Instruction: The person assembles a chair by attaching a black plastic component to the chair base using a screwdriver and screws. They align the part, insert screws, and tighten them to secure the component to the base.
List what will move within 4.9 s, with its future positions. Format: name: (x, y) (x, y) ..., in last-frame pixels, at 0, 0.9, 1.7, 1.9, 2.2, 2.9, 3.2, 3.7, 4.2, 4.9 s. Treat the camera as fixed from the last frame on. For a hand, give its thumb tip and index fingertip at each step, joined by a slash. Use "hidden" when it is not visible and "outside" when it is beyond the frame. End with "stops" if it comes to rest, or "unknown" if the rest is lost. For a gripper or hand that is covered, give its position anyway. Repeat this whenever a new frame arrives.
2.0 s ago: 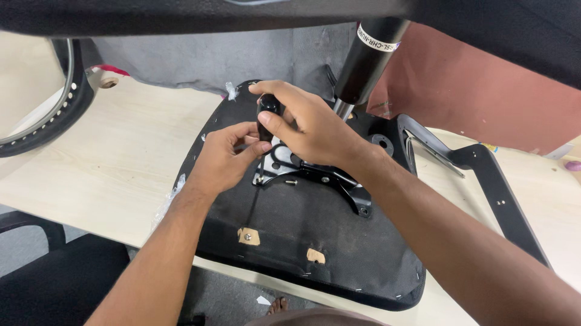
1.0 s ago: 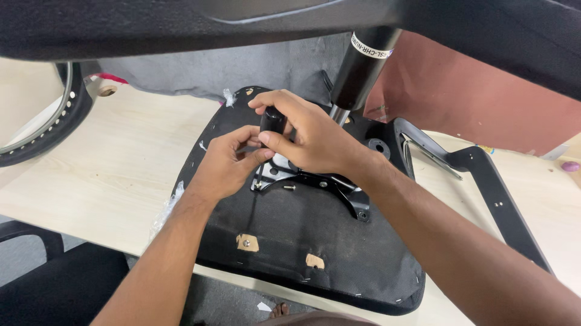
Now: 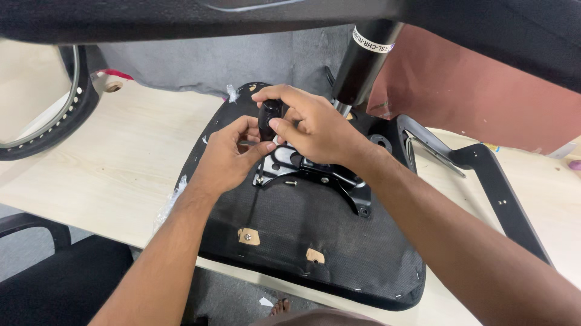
left hand: (274, 145)/(268, 138) (278, 147)/(266, 142) (283, 150)/(267, 143) (279, 151)/(264, 148) (272, 147)/(272, 134) (279, 149)/(261, 151) (274, 146)/(270, 150) (280, 151)/(265, 144) (271, 144)/(273, 141) (278, 151)/(267, 144)
right hand: (272, 125)/(260, 94) (271, 119)/(265, 87) (263, 120)/(273, 100) (260, 125)/(278, 104) (270, 118)/(258, 95) (259, 124)/(267, 96) (268, 120)/(264, 99) (259, 129)/(275, 102) (268, 121)/(276, 102) (259, 124)/(268, 91)

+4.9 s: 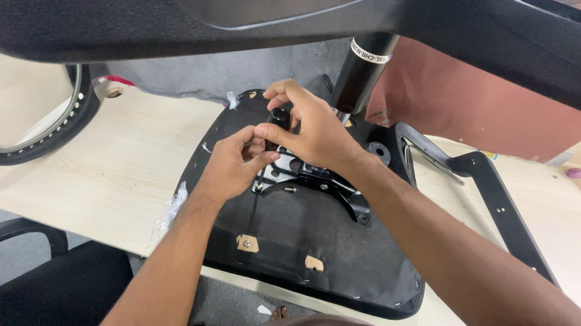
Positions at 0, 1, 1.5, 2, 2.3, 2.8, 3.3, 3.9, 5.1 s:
right hand: (260, 131)/(269, 99) (256, 134)/(274, 114) (269, 126)/(255, 105) (262, 127)/(265, 105) (257, 131)/(265, 107) (267, 130)/(259, 110) (264, 129)/(259, 103) (260, 132)/(262, 113) (254, 140)/(265, 112)

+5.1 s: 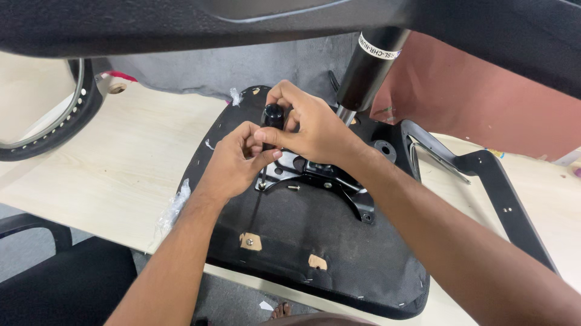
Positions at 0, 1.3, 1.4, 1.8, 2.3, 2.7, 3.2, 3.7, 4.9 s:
left hand: (284, 154)/(268, 147) (276, 152)/(274, 140) (278, 150)/(275, 137) (284, 153)/(266, 152) (273, 149)/(274, 143) (282, 154)/(265, 149) stops
right hand: (258, 137)/(269, 108) (272, 123)/(264, 104) (273, 124)/(266, 106) (267, 126)/(271, 107) (275, 125)/(266, 98) (268, 127)/(269, 99) (271, 122)/(262, 95) (269, 123)/(273, 101) (266, 126)/(279, 108)

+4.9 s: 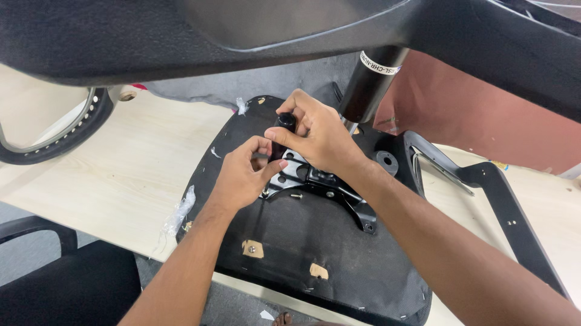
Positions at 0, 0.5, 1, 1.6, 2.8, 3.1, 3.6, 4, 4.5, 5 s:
left hand: (285, 163)/(271, 158) (277, 159)/(276, 151) (285, 164)/(270, 157) (277, 159)/(278, 149) (283, 163)/(278, 149) (284, 162)/(268, 156) stops
right hand: (269, 133)/(283, 116) (274, 133)/(266, 113) (268, 142)/(283, 121) (276, 132)/(274, 110) (274, 132)/(275, 111) (268, 136)/(281, 116) (276, 129)/(269, 105) (270, 133)/(279, 112) (276, 134)/(269, 106) (269, 135)/(283, 112)

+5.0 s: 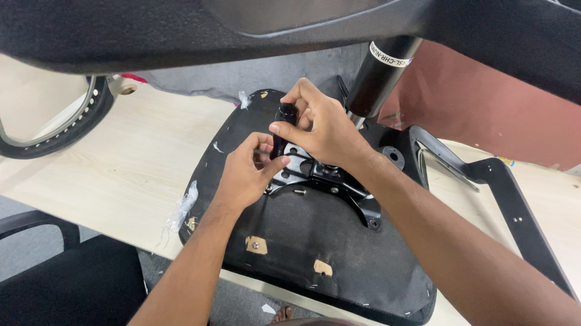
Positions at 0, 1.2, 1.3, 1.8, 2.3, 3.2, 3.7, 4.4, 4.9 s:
right hand: (274, 129)/(288, 106) (277, 128)/(282, 96) (281, 124)/(276, 99) (277, 129)/(288, 108) (286, 123)/(279, 104) (283, 126)/(277, 103) (276, 130)/(289, 109) (279, 123)/(277, 106) (270, 127)/(281, 106)

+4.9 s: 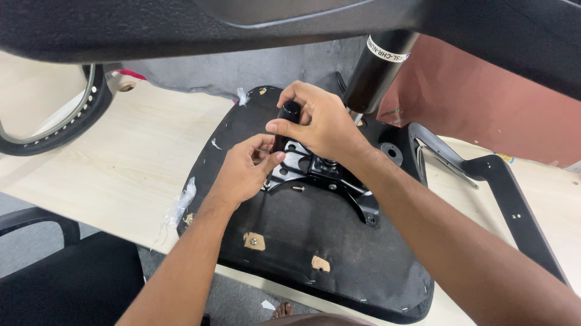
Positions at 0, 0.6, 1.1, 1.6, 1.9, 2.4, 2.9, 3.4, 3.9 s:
right hand: (268, 124)/(279, 103) (278, 121)/(281, 100) (283, 114)/(280, 94) (275, 123)/(290, 108) (277, 120)/(285, 99) (274, 123)/(285, 107) (283, 122)/(276, 104) (275, 126)/(285, 107) (284, 124)/(278, 100)

